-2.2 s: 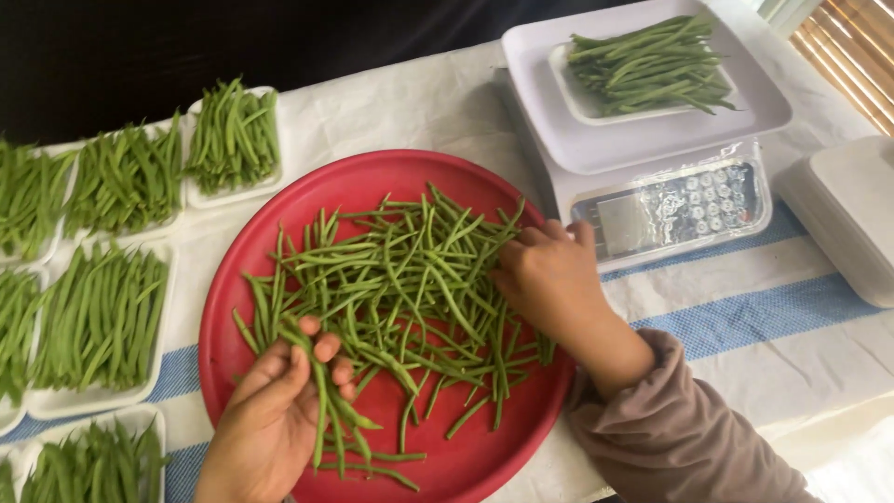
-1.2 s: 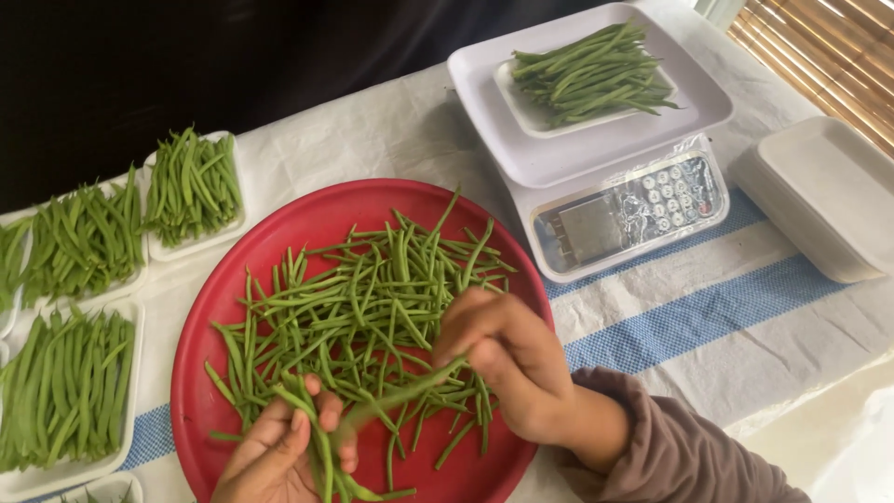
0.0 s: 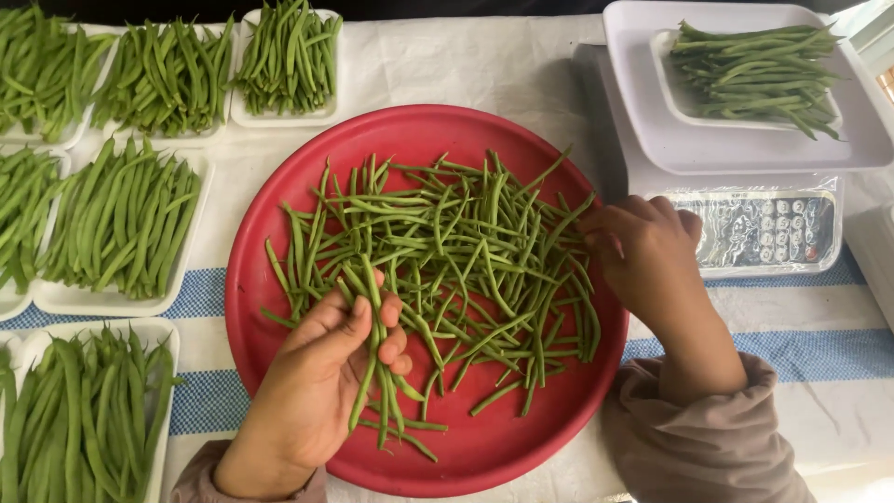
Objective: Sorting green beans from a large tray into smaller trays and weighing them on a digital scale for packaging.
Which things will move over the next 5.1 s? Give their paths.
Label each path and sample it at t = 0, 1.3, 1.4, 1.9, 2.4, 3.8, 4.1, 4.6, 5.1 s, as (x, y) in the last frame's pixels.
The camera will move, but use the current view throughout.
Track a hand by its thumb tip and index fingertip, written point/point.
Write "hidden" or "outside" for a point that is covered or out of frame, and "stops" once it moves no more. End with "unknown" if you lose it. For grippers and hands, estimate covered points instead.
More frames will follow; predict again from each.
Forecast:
bunch of green beans: (377, 342) (428, 364) (425, 357) (403, 338) (339, 306) (361, 297) (352, 296) (357, 298) (363, 296)
left hand: (368, 306)/(384, 289) (423, 323)/(443, 305) (416, 316)/(434, 296) (388, 307)/(400, 278) (321, 282)/(324, 257) (341, 271)/(340, 250) (324, 269)/(325, 245) (340, 273)/(344, 262) (338, 276)/(345, 250)
right hand: (597, 240)/(579, 233) (540, 388)/(528, 379) (491, 417)/(486, 404) (445, 408)/(442, 399) (538, 262)/(523, 250) (509, 304)/(518, 306) (556, 245)/(549, 243) (541, 254)/(547, 252) (470, 328)/(484, 330)

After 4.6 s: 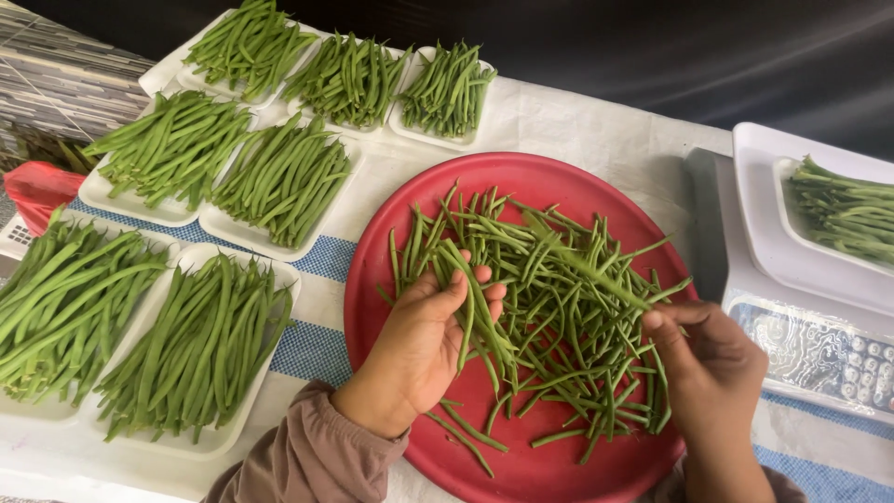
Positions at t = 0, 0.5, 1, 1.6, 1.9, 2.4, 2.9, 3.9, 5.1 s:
bunch of green beans: (472, 305) (482, 304) (387, 238) (379, 230) (376, 230) (378, 230) (383, 233) (431, 265) (501, 294)
left hand: (465, 278)/(470, 270) (469, 280)/(477, 260) (356, 212)/(354, 192) (339, 200)/(341, 178) (338, 202)/(341, 181) (342, 202)/(346, 181) (358, 204)/(360, 179) (423, 244)/(425, 217) (491, 302)/(504, 272)
right hand: (646, 318)/(653, 317) (572, 362)/(583, 368) (579, 358)/(582, 324) (377, 360)/(390, 301) (466, 335)/(491, 310) (555, 278)/(555, 268) (444, 286)/(454, 296) (436, 251)/(435, 248) (516, 327)/(517, 338)

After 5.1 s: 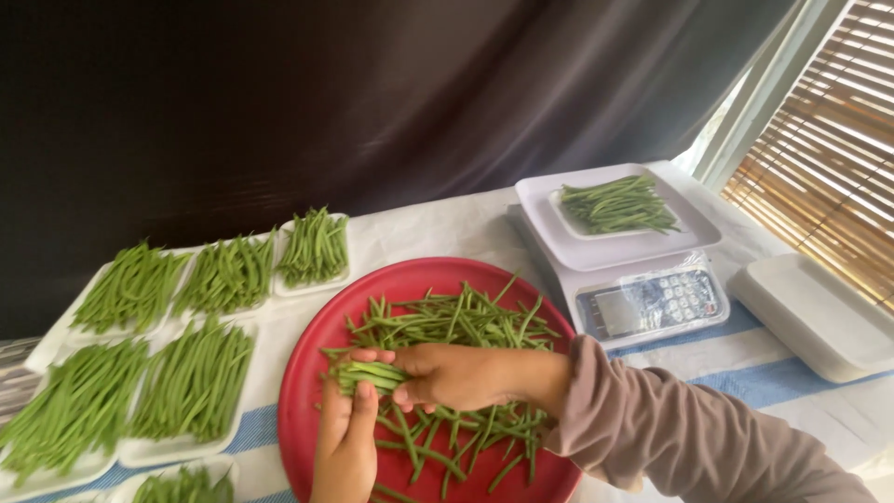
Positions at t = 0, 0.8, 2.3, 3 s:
bunch of green beans: (374, 376) (607, 192) hidden hidden
left hand: (367, 385)/(371, 359) (379, 400)/(358, 369) (365, 397)/(354, 375) (363, 395)/(353, 374)
right hand: (396, 394)/(404, 402) (620, 184)/(605, 178) (641, 237)/(650, 230) (649, 217)/(655, 229)

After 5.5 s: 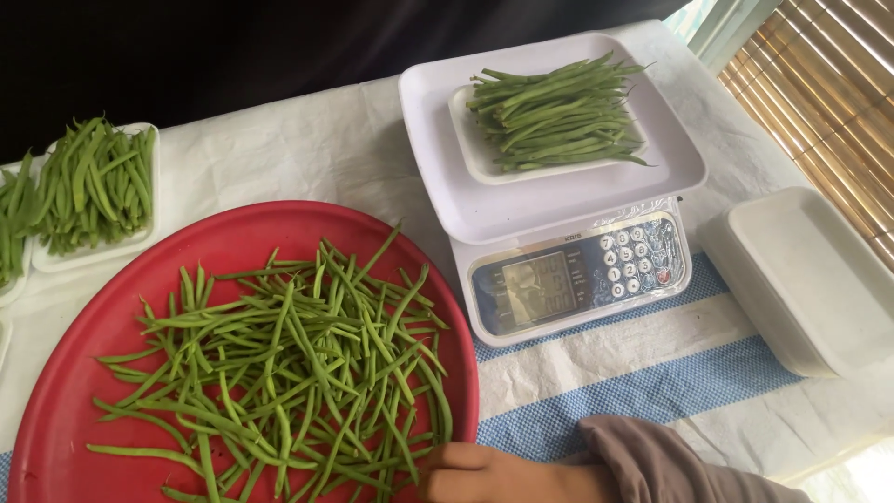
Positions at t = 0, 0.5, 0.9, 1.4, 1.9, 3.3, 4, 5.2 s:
white foam tray filled with green beans: (550, 119) (550, 119) (550, 119) (550, 119) (537, 121) (536, 128) (446, 88) (222, 147)
right hand: outside outside (460, 444)/(443, 454) (567, 205)/(567, 217) (571, 176)/(570, 188) (580, 170)/(578, 152) (506, 120)/(513, 111) (282, 137)/(263, 140)

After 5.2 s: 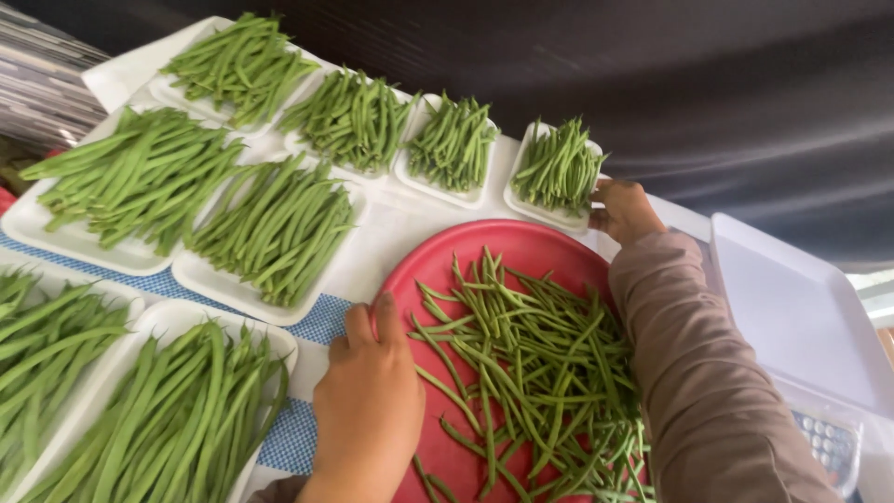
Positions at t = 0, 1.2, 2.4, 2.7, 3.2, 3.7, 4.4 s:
white foam tray filled with green beans: (556, 175) (542, 195) stops
empty white foam tray: hidden hidden outside outside (817, 333) stops
left hand: (399, 370)/(386, 299) (386, 351)/(385, 308) (446, 327)/(461, 304) (433, 317)/(449, 303) (464, 336)/(483, 316) (477, 378)/(478, 367) (536, 426)/(539, 408)
right hand: (599, 195)/(581, 187) (656, 191)/(645, 175) outside outside outside (816, 436)/(834, 426) (663, 488)/(664, 489)

